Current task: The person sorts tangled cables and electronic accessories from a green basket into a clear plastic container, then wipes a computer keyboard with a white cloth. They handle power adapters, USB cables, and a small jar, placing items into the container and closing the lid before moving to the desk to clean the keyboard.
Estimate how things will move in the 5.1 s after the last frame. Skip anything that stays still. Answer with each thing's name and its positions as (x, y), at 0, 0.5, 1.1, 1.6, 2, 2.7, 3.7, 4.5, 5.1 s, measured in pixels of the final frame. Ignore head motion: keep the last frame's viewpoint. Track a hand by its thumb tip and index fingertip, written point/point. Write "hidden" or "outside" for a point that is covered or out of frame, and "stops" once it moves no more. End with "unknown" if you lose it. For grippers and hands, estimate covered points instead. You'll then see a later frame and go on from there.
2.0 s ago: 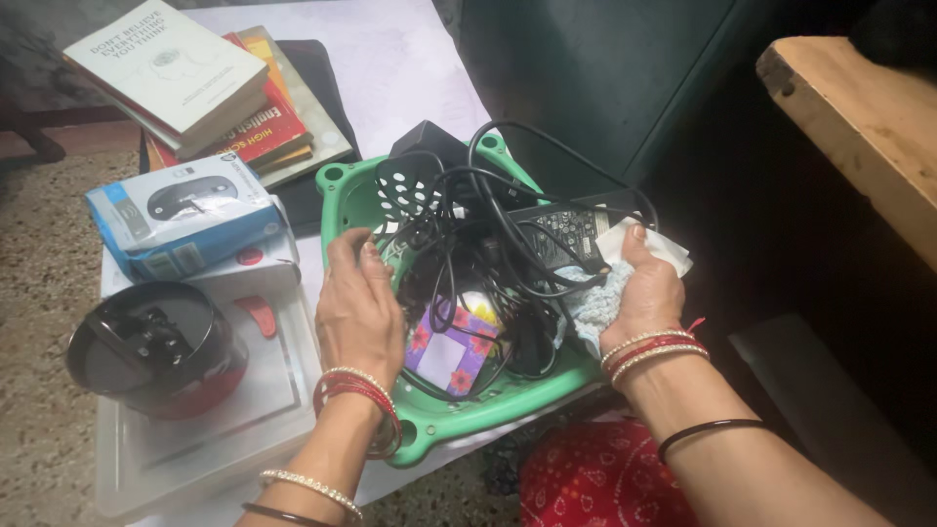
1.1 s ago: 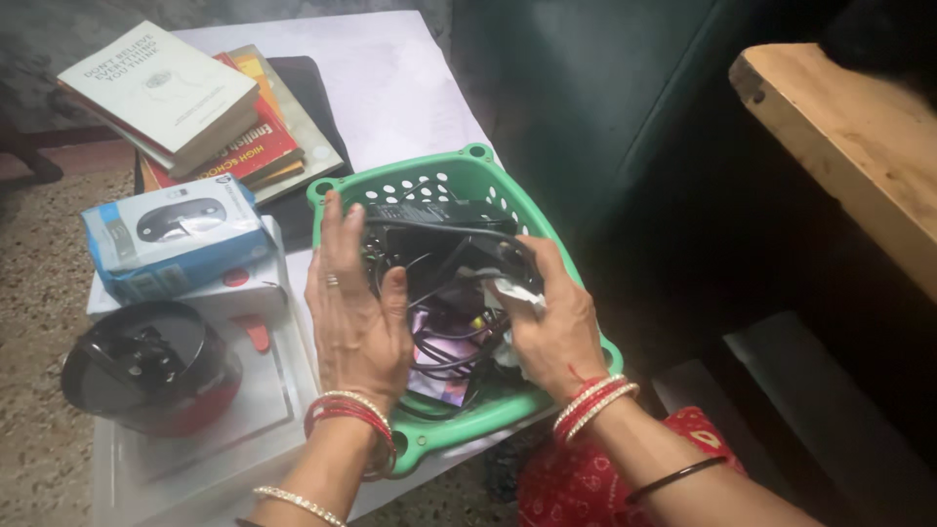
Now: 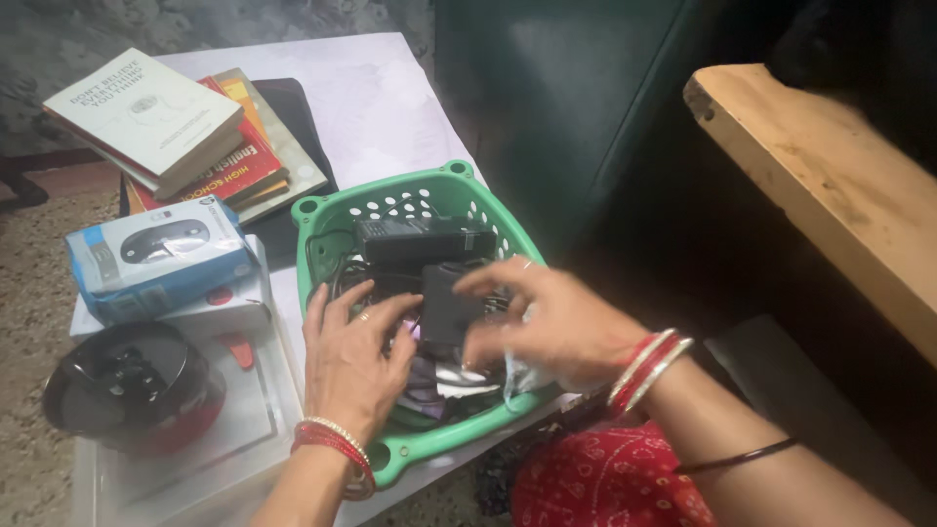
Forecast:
tangled black cables with power adapters: (436, 297) (436, 300) (426, 293) (424, 300) (425, 298) (429, 304) (464, 266) (404, 281) (441, 301)
white cloth: (524, 369) (517, 360) (557, 332) (501, 367) (500, 369) (506, 370) hidden hidden hidden
left hand: (406, 330)/(419, 303) (399, 349)/(417, 364) (422, 343)/(439, 313) (415, 338)/(431, 315) (409, 338)/(427, 307) (395, 283)/(361, 236) (460, 262)/(387, 224) (557, 203)/(434, 153) (367, 202)/(367, 195)
right hand: (472, 349)/(468, 292) (489, 274)/(505, 256) (469, 349)/(446, 329) (489, 304)/(495, 274) (480, 331)/(480, 283) (499, 276)/(504, 287) (469, 304)/(484, 260) (442, 280)/(429, 283) (410, 229)/(437, 230)

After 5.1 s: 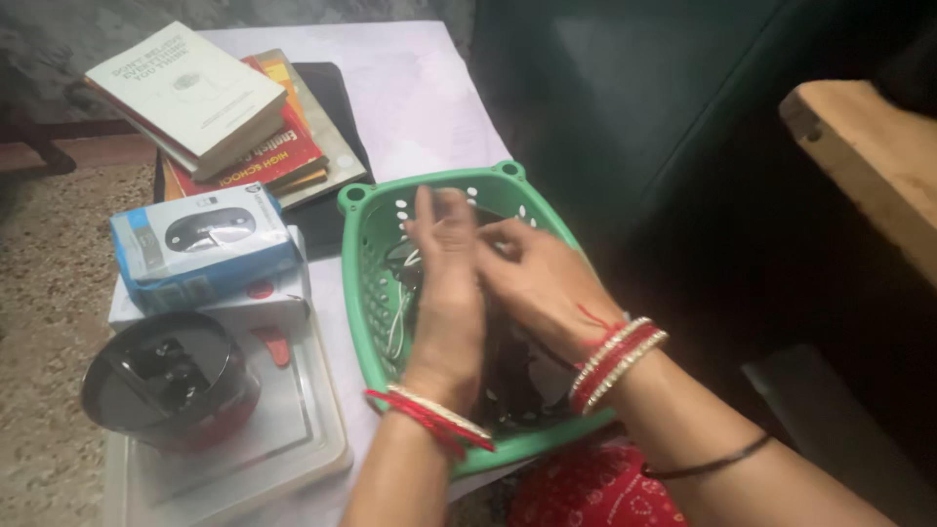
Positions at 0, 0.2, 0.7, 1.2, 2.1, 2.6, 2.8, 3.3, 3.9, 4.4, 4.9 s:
tangled black cables with power adapters: (495, 315) (496, 307) (495, 310) (508, 307) (539, 296) (539, 298) (538, 297) (512, 292) (541, 300) (558, 300) (514, 305)
white cloth: hidden hidden hidden (595, 368) (631, 354) (628, 356) (627, 355) (629, 344) (630, 360) (646, 348) (625, 351)
small purple floral box: (515, 352) (515, 352) (515, 352) (515, 352) (487, 350) (462, 317) (456, 309) (438, 311) (453, 311) (465, 317) (452, 318)
left hand: (439, 208)/(420, 195) (353, 226)/(409, 223) (434, 168)/(445, 181) (476, 313)/(418, 255) (474, 348)/(465, 259) (442, 333)/(432, 297) (441, 328)/(427, 286) (390, 263)/(401, 251) (416, 270)/(375, 249) (421, 297)/(421, 284) (409, 275)/(427, 274)
right hand: (470, 236)/(488, 236) (441, 298)/(482, 237) (467, 333)/(470, 237) (537, 295)/(518, 234) (596, 267)/(575, 227) (595, 271)/(571, 231) (595, 271)/(570, 230) (493, 352)/(468, 275) (588, 275)/(570, 236) (632, 263)/(609, 237) (546, 292)/(547, 243)

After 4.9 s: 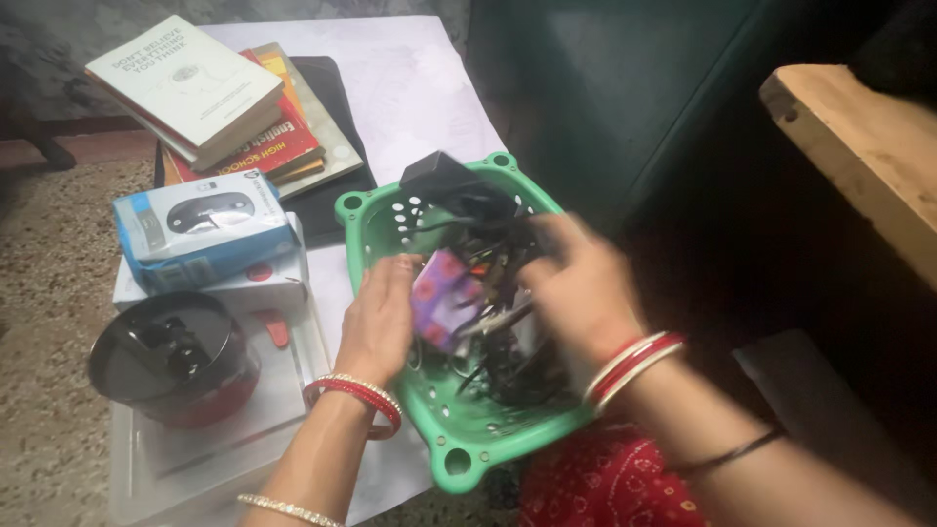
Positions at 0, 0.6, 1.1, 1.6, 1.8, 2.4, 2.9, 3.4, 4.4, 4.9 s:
tangled black cables with power adapters: (505, 285) (470, 255) (458, 266) (456, 259) (455, 260) (455, 259) (455, 259) (455, 259) (455, 259) (466, 292)
white cloth: (612, 329) (578, 332) (590, 358) (580, 350) (584, 350) (599, 359) (807, 315) outside (822, 333) (534, 415)
small purple floral box: (445, 300) (424, 295) (413, 306) stops
round black and red pen holder: (174, 360) (174, 360) (182, 365) (190, 369) (196, 368) (382, 247) (805, 30) outside (900, 93) (900, 93)
left hand: (402, 257)/(420, 258) (416, 279)/(398, 242) (267, 268)/(176, 189) (237, 349)/(179, 301) (207, 319)/(178, 282) (377, 286)/(327, 203) unknown
right hand: (535, 271)/(536, 225) (435, 324)/(461, 272) (420, 356)/(441, 267) (421, 358)/(425, 252) (423, 359)/(433, 252) (385, 375)/(406, 198) (720, 155)/outside outside (819, 185)/(822, 229) (474, 384)/(518, 259)

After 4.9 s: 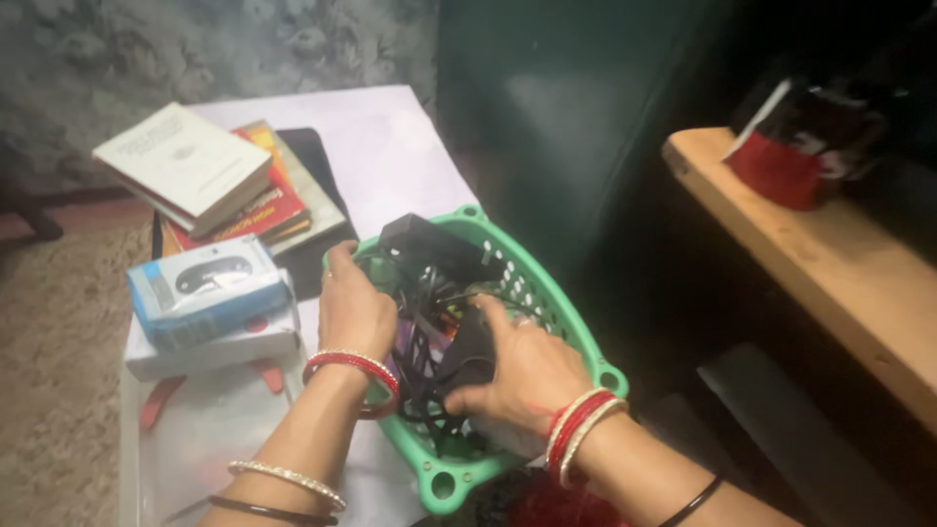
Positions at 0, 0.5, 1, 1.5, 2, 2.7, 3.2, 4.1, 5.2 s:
tangled black cables with power adapters: (447, 329) (452, 329) (458, 319) (443, 306) stops
white cloth: (515, 436) (600, 415) (550, 420) (500, 371) (451, 324) (440, 376) (430, 439) (353, 418) (400, 408)
blue and white mouse box: (208, 290) (208, 290) (208, 290) (208, 290) (213, 288) (211, 306) (250, 341) (226, 319) (185, 336)
flat white box with red dot: (217, 344) (217, 344) (217, 344) (217, 344) (217, 344) (222, 360) (240, 406) hidden hidden
red-handled pliers: (212, 384) (212, 384) (212, 384) (212, 384) (212, 384) (212, 384) (212, 384) (212, 384) (200, 428)
left hand: (368, 291)/(345, 241) (410, 309)/(342, 273) (514, 277)/(404, 218) (353, 289)/(315, 256) (216, 265)/(102, 299) (209, 289)/(169, 317) (229, 342)/(212, 360) (219, 299)/(186, 308) (225, 426)/(179, 418)
right hand: (459, 412)/(491, 297) (434, 402)/(496, 307) (483, 353)/(511, 331) (361, 315)/(359, 286) (261, 290)/(323, 247) (303, 407)/(327, 388) (347, 379)/(347, 367) (266, 318)/(292, 310) (270, 431)/(308, 412)

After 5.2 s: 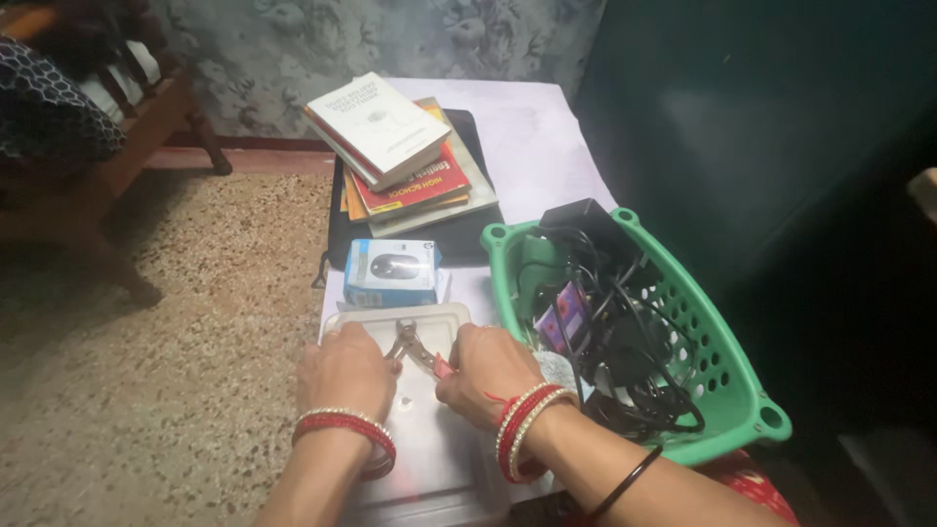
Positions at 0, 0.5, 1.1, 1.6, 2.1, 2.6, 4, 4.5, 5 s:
white cloth: (553, 384) (559, 358) (581, 385) (541, 440) (528, 453) (539, 446) (552, 387) (557, 392) (558, 392)
red-handled pliers: (410, 351) (482, 237) (507, 286) (527, 324) stops
clear plastic lid: (407, 417) (407, 417) (407, 417) (414, 409) (411, 399) (398, 360) (443, 244) stops
white USB cable: hidden hidden hidden hidden hidden hidden (427, 369) (424, 373) (417, 385)
left hand: (394, 358)/(358, 342) (460, 252)/(452, 243) (532, 263)/(515, 252) (391, 343)/(307, 338) (360, 322)/(346, 328) (314, 276)/(297, 280) (426, 403)/(425, 357) (404, 408)/(399, 384) (389, 373)/(394, 365)
right hand: (439, 372)/(466, 366) (529, 262)/(532, 243) (559, 292)/(552, 275) (464, 411)/(491, 380) (452, 401)/(497, 342) (463, 345)/(485, 336) (456, 413)/(448, 373) (477, 420)/(450, 350) (434, 430)/(446, 347)

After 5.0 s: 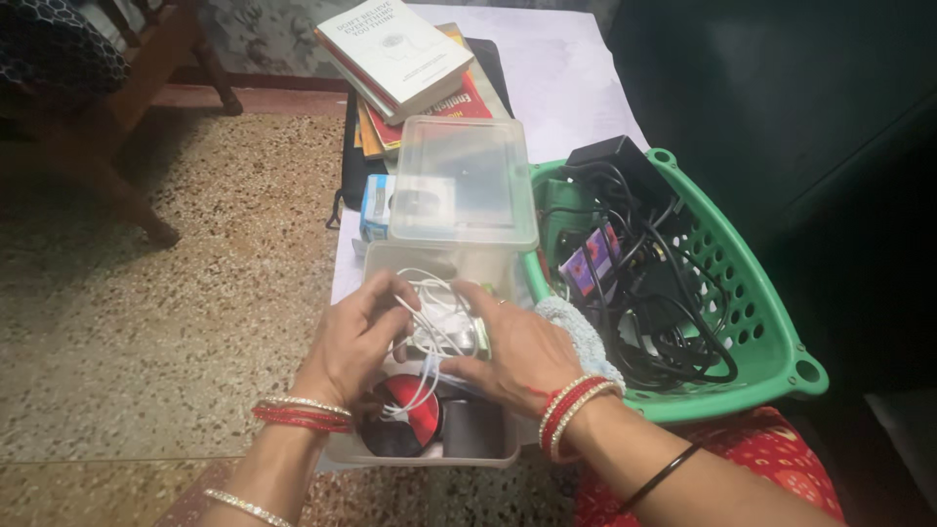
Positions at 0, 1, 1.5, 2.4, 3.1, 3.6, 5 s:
tangled black cables with power adapters: (651, 281) (651, 281) (651, 281) (651, 281) (651, 281) (651, 281) (640, 256)
white cloth: (578, 337) (533, 376) (532, 383) (537, 368) (561, 350) (556, 362) (694, 400)
white USB cable: (432, 325) (454, 277) (452, 316) (483, 283) (434, 318) (451, 312) (440, 315)
green and white packet: (454, 334) (454, 334) (454, 326) (434, 291) (445, 304) stops
left hand: (403, 312)/(409, 305) (410, 338)/(430, 279) (408, 335)/(425, 292) (436, 323)/(380, 244) (390, 287)/(307, 212) (469, 329)/(445, 267) (619, 309)/(602, 240)
right hand: (449, 369)/(462, 287) (506, 288)/(487, 286) (486, 313)/(474, 319) (515, 290)/(516, 276) (477, 322)/(478, 296) (488, 318)/(479, 287) (651, 320)/(707, 274)

